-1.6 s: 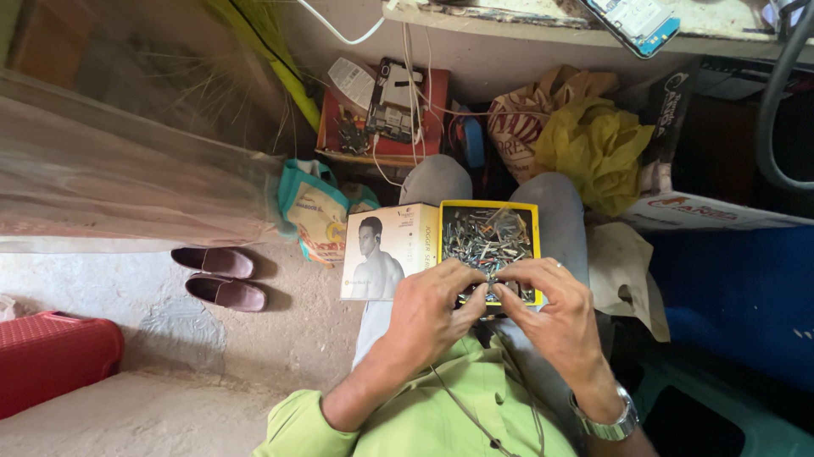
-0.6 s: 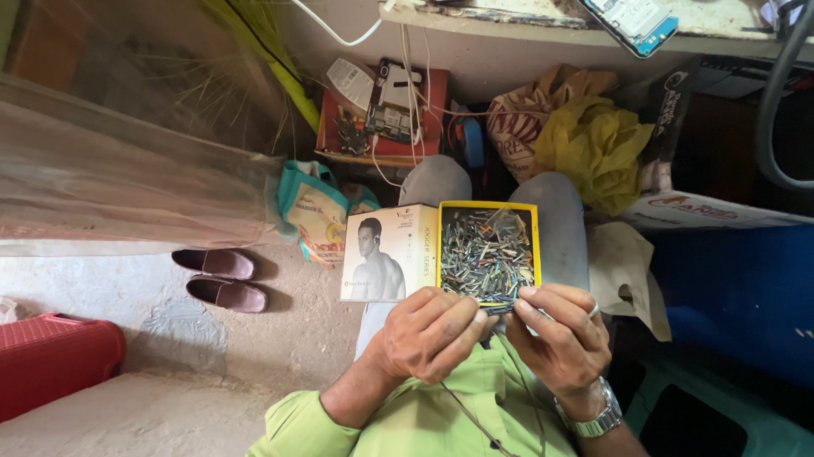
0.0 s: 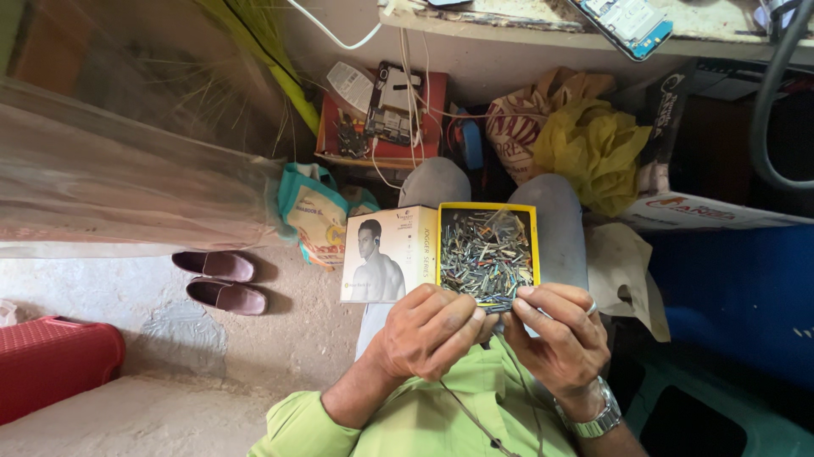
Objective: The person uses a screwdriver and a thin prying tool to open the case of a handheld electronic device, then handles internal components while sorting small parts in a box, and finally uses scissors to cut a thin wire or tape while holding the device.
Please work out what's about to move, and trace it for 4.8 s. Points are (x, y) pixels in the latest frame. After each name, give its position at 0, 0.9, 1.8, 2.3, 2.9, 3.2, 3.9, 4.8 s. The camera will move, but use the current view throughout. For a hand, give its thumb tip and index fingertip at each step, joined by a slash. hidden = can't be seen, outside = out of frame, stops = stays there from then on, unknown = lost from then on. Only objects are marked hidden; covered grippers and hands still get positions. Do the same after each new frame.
black phone housing frame: (493, 308) (488, 311) (488, 311) (485, 302) (480, 306) (482, 300) (483, 298) (482, 288)
tiny thin phone part: hidden (490, 294) (488, 293) (486, 285) (484, 287) (516, 279) (518, 271) (529, 268)
left hand: (493, 317)/(479, 310) (475, 294)/(474, 288) (473, 296)/(476, 290) (475, 289)/(479, 288) (474, 287)/(477, 287) (472, 286)/(479, 286) (472, 286)/(481, 286) (472, 274)/(476, 267)
right hand: (504, 305)/(519, 300) (502, 295)/(501, 284) (498, 293)/(501, 287) (502, 295)/(497, 279) (496, 298)/(497, 283) (520, 284)/(524, 274) (524, 280)/(513, 256) (541, 274)/(531, 258)

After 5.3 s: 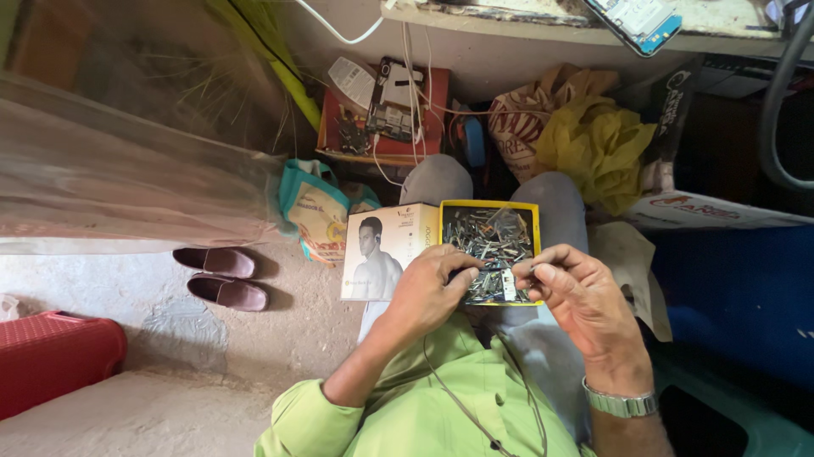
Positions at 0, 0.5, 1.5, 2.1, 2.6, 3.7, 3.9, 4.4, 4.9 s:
tiny thin phone part: (532, 268) (529, 266) (515, 275) (510, 270) hidden (491, 253) (480, 256) (477, 265) (468, 276)
large black-handled scissors: hidden hidden hidden hidden hidden hidden hidden (502, 334) (486, 320)
left hand: (473, 274)/(477, 267) (474, 275)/(475, 270) (508, 281)/(506, 273) (500, 281)/(502, 265) (449, 290)/(446, 283) (480, 255)/(485, 256) (472, 261)/(474, 260) (465, 270)/(467, 265) (462, 288)/(462, 279)
right hand: (545, 271)/(536, 264) (542, 271)/(533, 255) (524, 284)/(517, 270) (516, 282)/(513, 269) (645, 219)/(647, 202) unknown

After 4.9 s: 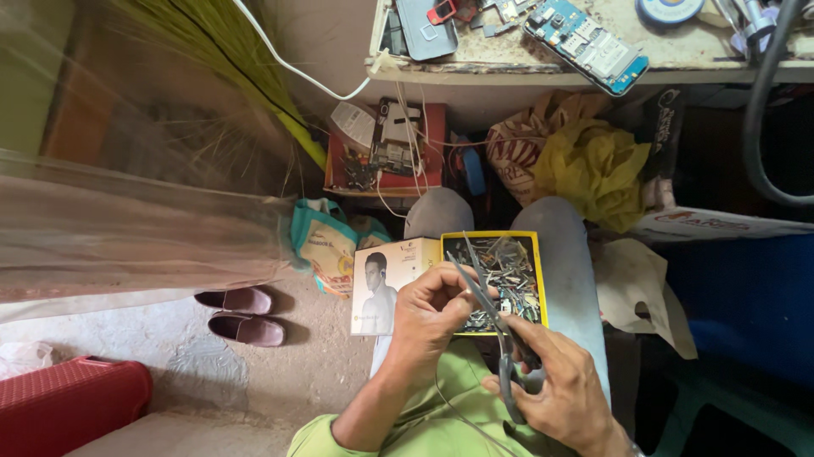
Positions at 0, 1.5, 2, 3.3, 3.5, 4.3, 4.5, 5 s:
tiny thin phone part: (478, 288) (518, 284) (525, 283) (570, 286) (571, 292) (597, 305) (595, 301) (572, 293)
large black-handled scissors: (500, 330) (528, 326) (535, 324) (566, 328) (572, 332) (586, 346) (585, 349) (580, 338)
left hand: (473, 300)/(472, 292) (516, 287)/(516, 287) (523, 286)/(522, 286) (566, 280)/(567, 283) (567, 287)/(567, 293) (583, 293)/(584, 300) (582, 291)/(585, 299) (570, 291)/(576, 290)
right hand: (484, 381)/(505, 314) (505, 371)/(537, 312) (510, 370)/(540, 313) (538, 360)/(574, 325) (540, 361)/(576, 323) (556, 368)/(575, 334) (553, 371)/(577, 334) (550, 372)/(595, 332)

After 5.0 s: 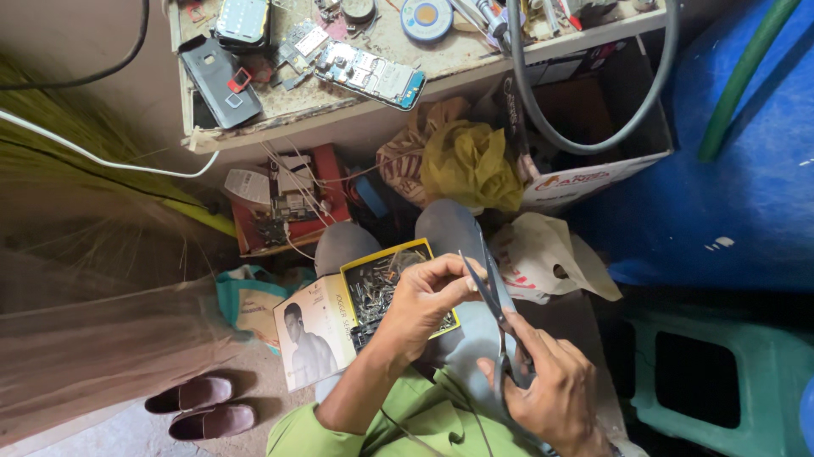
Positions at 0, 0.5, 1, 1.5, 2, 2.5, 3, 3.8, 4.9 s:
tiny thin phone part: (478, 282) (477, 288) (470, 294) (475, 297) (477, 287) (475, 291) (474, 293) (484, 286) (503, 303)
large black-handled scissors: (500, 320) (496, 321) (496, 331) (491, 331) (496, 329) (495, 330) (494, 331) (542, 315) (566, 266)
left hand: (475, 281)/(481, 277) (475, 290)/(478, 286) (464, 295)/(473, 293) (465, 295)/(470, 295) (466, 287)/(472, 287) (467, 289)/(474, 289) (466, 292)/(474, 292) (470, 286)/(479, 288) (495, 314)/(496, 299)
right hand: (485, 361)/(510, 309) (482, 359)/(505, 302) (483, 371)/(502, 315) (479, 369)/(501, 323) (479, 368)/(501, 322) (479, 370)/(503, 320) (480, 371)/(503, 325) (508, 359)/(519, 321) (517, 302)/(531, 266)

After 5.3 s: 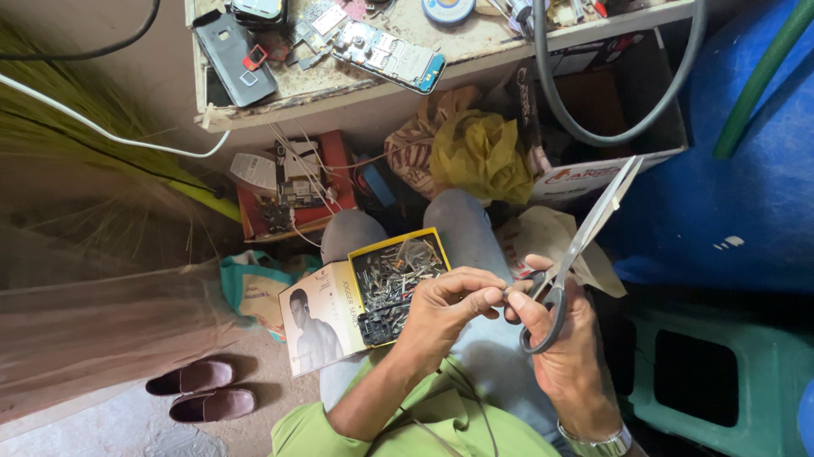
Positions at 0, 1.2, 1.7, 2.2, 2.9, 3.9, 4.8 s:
tiny thin phone part: (506, 292) (469, 278) (472, 281) (474, 282) stops
large black-handled scissors: (567, 263) (484, 311) (483, 308) (484, 309) (485, 312) (491, 315) (491, 318)
left hand: (492, 296)/(499, 294) (460, 281)/(464, 272) (463, 282)/(469, 277) (465, 283)/(473, 280) stops
right hand: (514, 299)/(529, 263) (464, 348)/(489, 303) (462, 344)/(491, 299) (461, 351)/(487, 299) (459, 354)/(487, 301) (472, 359)/(500, 312) (467, 363)/(493, 316)

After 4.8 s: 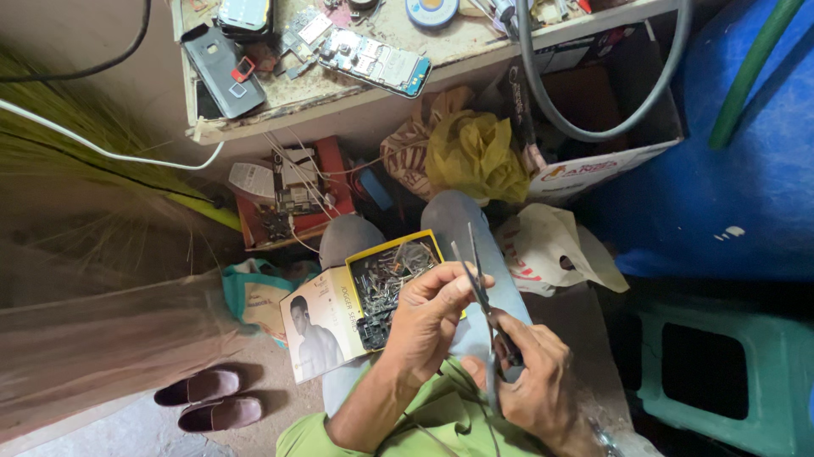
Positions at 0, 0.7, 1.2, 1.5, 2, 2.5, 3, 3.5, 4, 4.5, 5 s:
tiny thin phone part: (476, 282) (476, 287) (479, 287) (486, 290) (489, 296) (492, 300) (490, 302) (495, 305) (494, 301) stops
large black-handled scissors: (490, 316) (488, 315) (533, 296) (563, 273) (554, 262) (556, 258) (557, 264) (556, 259) (560, 267) stops
left hand: (465, 284)/(473, 277) (465, 288)/(473, 284) (469, 291)/(474, 293) (474, 295)/(482, 298) (480, 299)/(482, 300) (480, 304)/(479, 298) (482, 307)/(480, 302) (484, 306)/(486, 307) (486, 306)/(486, 303) (488, 306)/(493, 298) (481, 301)/(488, 297)
right hand: (466, 362)/(492, 314) (466, 357)/(493, 311) (500, 342)/(506, 305) (508, 320)/(524, 278) (497, 308)/(518, 262) (500, 305)/(516, 265) (498, 307)/(515, 268) (504, 306)/(519, 267) (500, 312)/(520, 271) (503, 307)/(527, 263) (499, 310)/(523, 265)

